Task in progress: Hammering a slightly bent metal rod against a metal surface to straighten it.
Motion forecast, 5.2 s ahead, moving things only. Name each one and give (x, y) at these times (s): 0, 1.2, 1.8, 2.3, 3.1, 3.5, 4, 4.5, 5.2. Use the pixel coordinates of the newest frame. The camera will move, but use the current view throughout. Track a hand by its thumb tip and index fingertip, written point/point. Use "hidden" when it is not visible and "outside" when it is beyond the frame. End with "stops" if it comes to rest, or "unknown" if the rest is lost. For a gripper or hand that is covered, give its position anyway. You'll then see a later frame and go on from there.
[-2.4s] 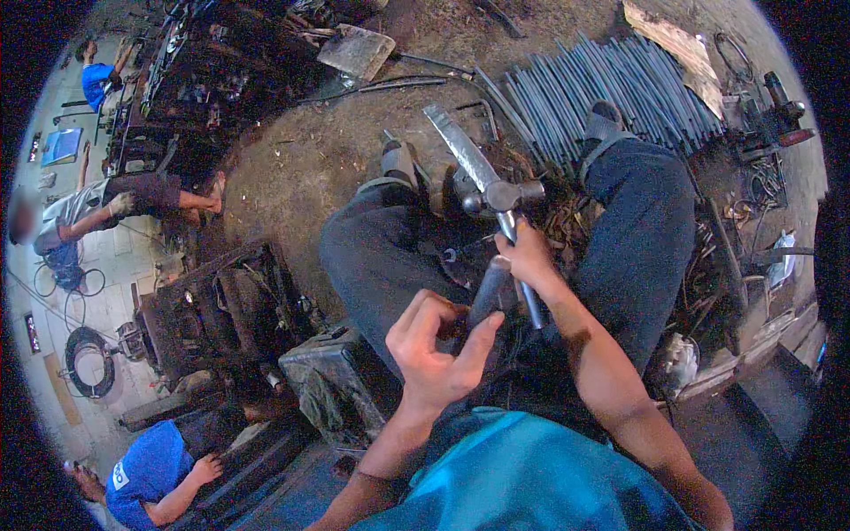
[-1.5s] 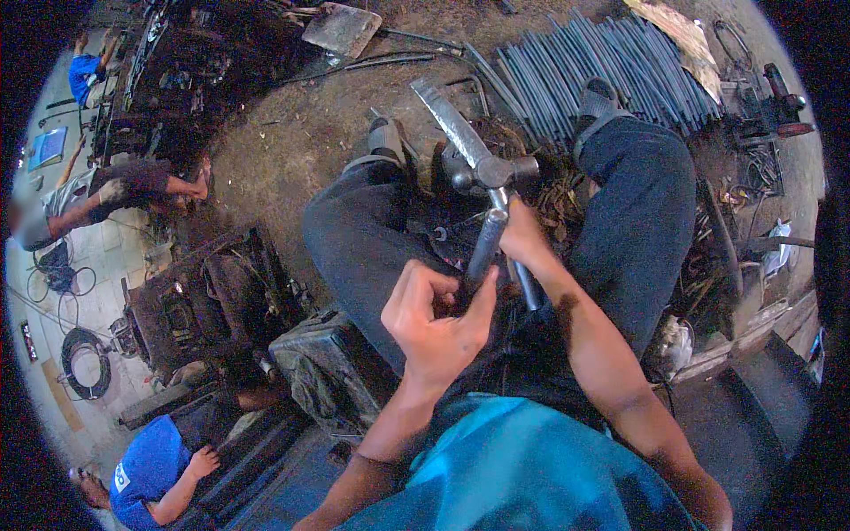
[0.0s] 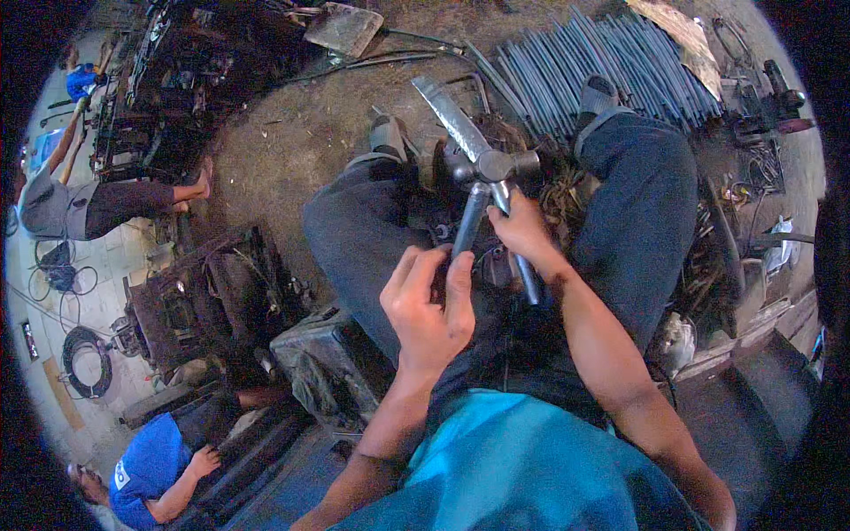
ball-peen hammer with steel handle: (502, 198) (505, 198) (532, 193) (521, 199) (514, 200) (559, 161) (538, 167) (518, 206) (521, 198)
slightly bent metal rod: (461, 247) (460, 218) (490, 217) (495, 213) (501, 213) (492, 214) (495, 220) (494, 215) (492, 214)
left hand: (460, 253)/(448, 260) (467, 211)/(455, 224) (493, 216)/(484, 226) (499, 222)/(490, 227) (498, 234)/(490, 231) (501, 221)/(490, 226) (504, 233)/(494, 231) (497, 237)/(485, 235) (495, 233)/(486, 237)
right hand: (489, 208)/(502, 203) (484, 216)/(503, 210) (521, 201)/(531, 217) (530, 170)/(516, 214) (512, 176)/(510, 213) (594, 139)/(551, 198) (553, 143)/(534, 192) (510, 191)/(515, 219) (512, 183)/(518, 217)

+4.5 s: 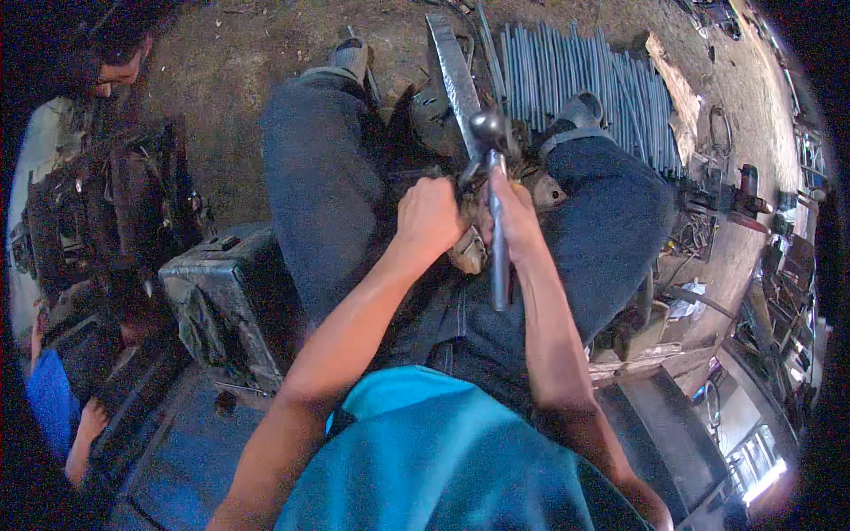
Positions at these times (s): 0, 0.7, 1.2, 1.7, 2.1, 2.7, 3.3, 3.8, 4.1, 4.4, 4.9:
ball-peen hammer with steel handle: (497, 186) (506, 180) (597, 179) (604, 144) (494, 192) (559, 177) (699, 173) (566, 163) (698, 190) (531, 188) (610, 182)
right hand: (496, 168)/(487, 197) (504, 162)/(494, 197) (632, 178)/(571, 211) (634, 138)/(582, 167) (496, 171)/(486, 199) (587, 166)/(535, 201) (723, 184)/(657, 209) (580, 149)/(549, 177) (724, 222)/(649, 219) (533, 171)/(514, 194) (634, 181)/(580, 201)

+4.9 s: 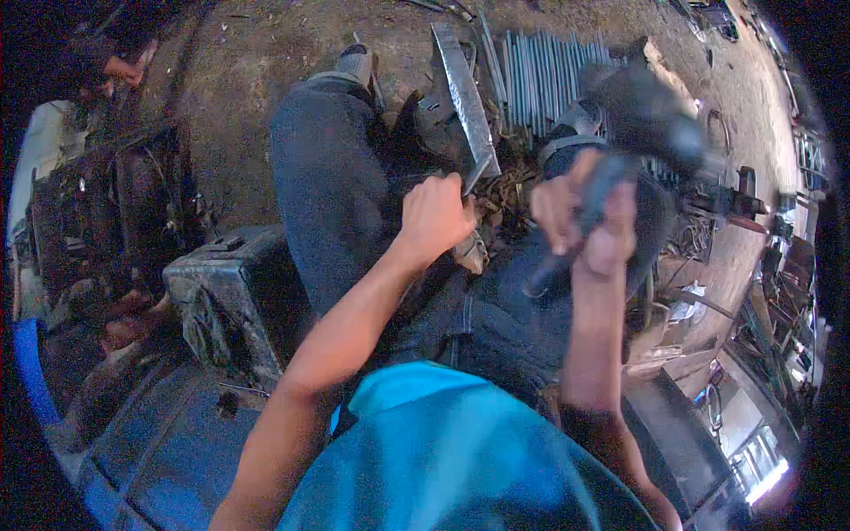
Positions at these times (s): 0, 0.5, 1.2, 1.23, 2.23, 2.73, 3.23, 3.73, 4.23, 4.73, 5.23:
ball-peen hammer with steel handle: (608, 179) (667, 113) (680, 125) (712, 133) (594, 187) (610, 135) (528, 191) (716, 165) (563, 174) (519, 181) (495, 186)
slightly bent metal rod: (466, 189) (467, 189) (467, 192) (467, 191) (466, 191) (465, 189) (464, 194) (462, 196) (463, 194) (459, 193) (440, 177)
left hand: (467, 199)/(452, 191) (469, 204)/(453, 195) (471, 203)/(454, 193) (471, 202)/(454, 192) (465, 204)/(455, 184) (468, 202)/(451, 184) (463, 201)/(452, 183) (469, 199)/(458, 185) (469, 199)/(454, 188) (464, 193)/(451, 183) (449, 189)/(443, 179)
right hand: (631, 178)/(581, 198) (701, 116)/(644, 145) (683, 114)/(635, 132) (713, 124)/(662, 141) (546, 205)/(561, 197) (578, 160)/(579, 142) (513, 203)/(519, 199) (659, 229)/(663, 187) (554, 196)/(554, 183) (519, 222)/(519, 193) (484, 219)/(489, 211)

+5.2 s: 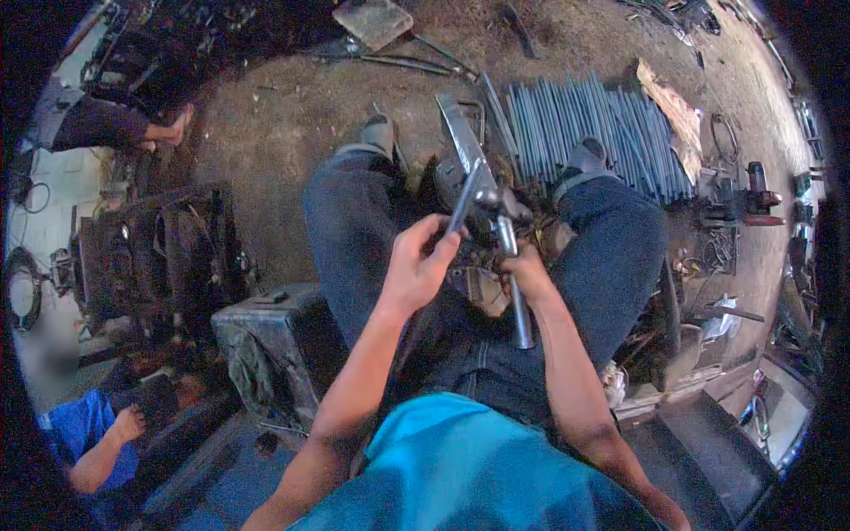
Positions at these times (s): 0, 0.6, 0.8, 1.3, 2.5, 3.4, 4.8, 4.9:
ball-peen hammer with steel handle: (506, 235) (493, 232) (494, 232) (491, 233) (487, 231) (476, 173) (486, 178) (486, 178)
slightly bent metal rod: (452, 232) (426, 263) (409, 273) (308, 325) (455, 260) (412, 161) (492, 20) (507, 27)
left hand: (459, 241)/(455, 234) (435, 286)/(426, 273) (402, 265)/(414, 284) (347, 304)/(344, 345) (452, 295)/(461, 271) (407, 143)/(422, 144) (490, 28)/(468, 50) (509, 28)/(480, 43)
right hand: (499, 266)/(503, 258) (483, 254)/(493, 248) (482, 254)/(492, 248) (480, 252)/(491, 247) (474, 249)/(488, 246) (484, 189)/(493, 186) (589, 45)/(550, 50) (616, 23)/(568, 13)

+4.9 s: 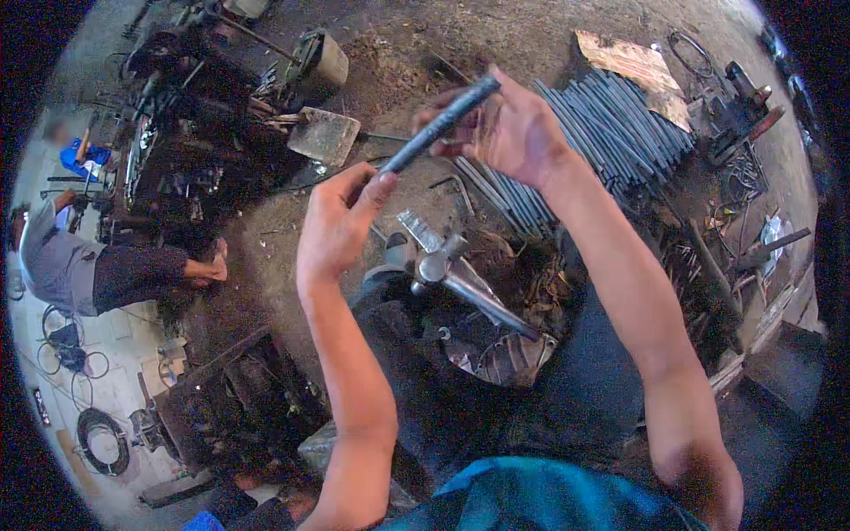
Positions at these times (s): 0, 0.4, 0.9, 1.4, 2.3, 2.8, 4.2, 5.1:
slightly bent metal rod: (392, 169) (446, 196) (476, 207) (474, 203) (469, 201) (468, 207) (459, 206) (473, 218)
left hand: (391, 175)/(380, 199) (443, 197)/(433, 212) (455, 199)/(467, 242) (450, 192)/(480, 230) (455, 203)/(474, 222) (473, 226)/(456, 219) (442, 191)/(461, 228) (470, 226)/(468, 224)
right hand: (499, 70)/(442, 102) (519, 55)/(439, 70) (521, 34)/(428, 58) (522, 37)/(424, 64) (507, 43)/(408, 73) (502, 51)/(405, 80) (506, 47)/(410, 83) (493, 52)/(397, 95)

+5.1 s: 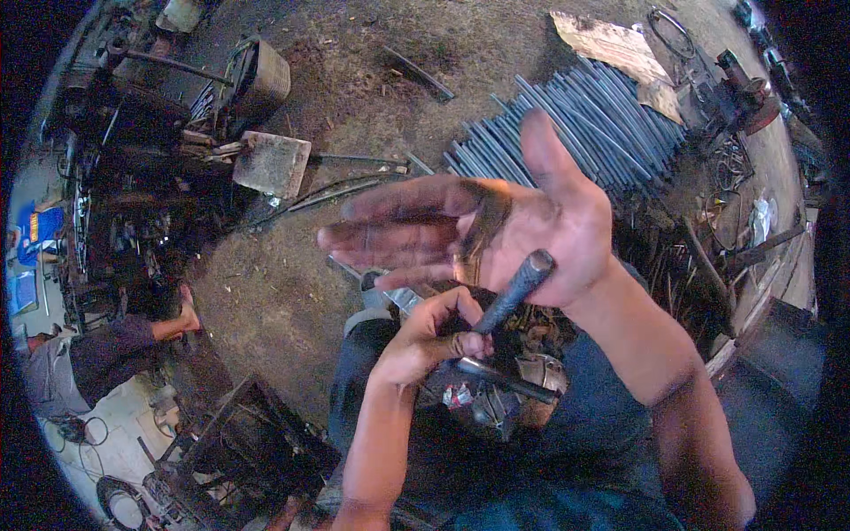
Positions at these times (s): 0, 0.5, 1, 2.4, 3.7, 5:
slightly bent metal rod: (486, 325) (402, 317) hidden (365, 272) (365, 294) (362, 315)
left hand: (487, 344)/(479, 329) (406, 347)/(409, 313) (436, 299)/(425, 264) (346, 255)/(348, 247) (270, 222)/(330, 199) (289, 234)/(312, 195)
right hand: (540, 103)/(368, 201) (567, 120)/(361, 236) (579, 200)/(342, 306) (440, 170)/(392, 236) (384, 278)/(331, 360) (371, 329)/(340, 375)

